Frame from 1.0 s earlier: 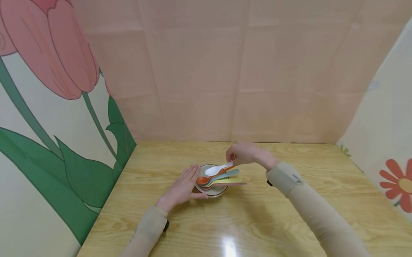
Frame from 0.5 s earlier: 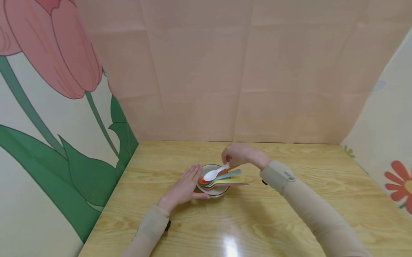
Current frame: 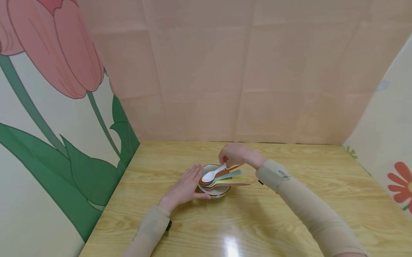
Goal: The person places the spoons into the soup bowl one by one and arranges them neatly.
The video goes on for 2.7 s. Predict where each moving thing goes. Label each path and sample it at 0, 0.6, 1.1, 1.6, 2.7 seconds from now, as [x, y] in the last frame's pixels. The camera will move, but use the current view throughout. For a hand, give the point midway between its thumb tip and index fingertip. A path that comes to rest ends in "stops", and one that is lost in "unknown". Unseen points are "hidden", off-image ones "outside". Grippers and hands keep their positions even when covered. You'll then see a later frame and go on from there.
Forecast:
right hand: [233, 166] [232, 167] [232, 167] [237, 165] [269, 170]

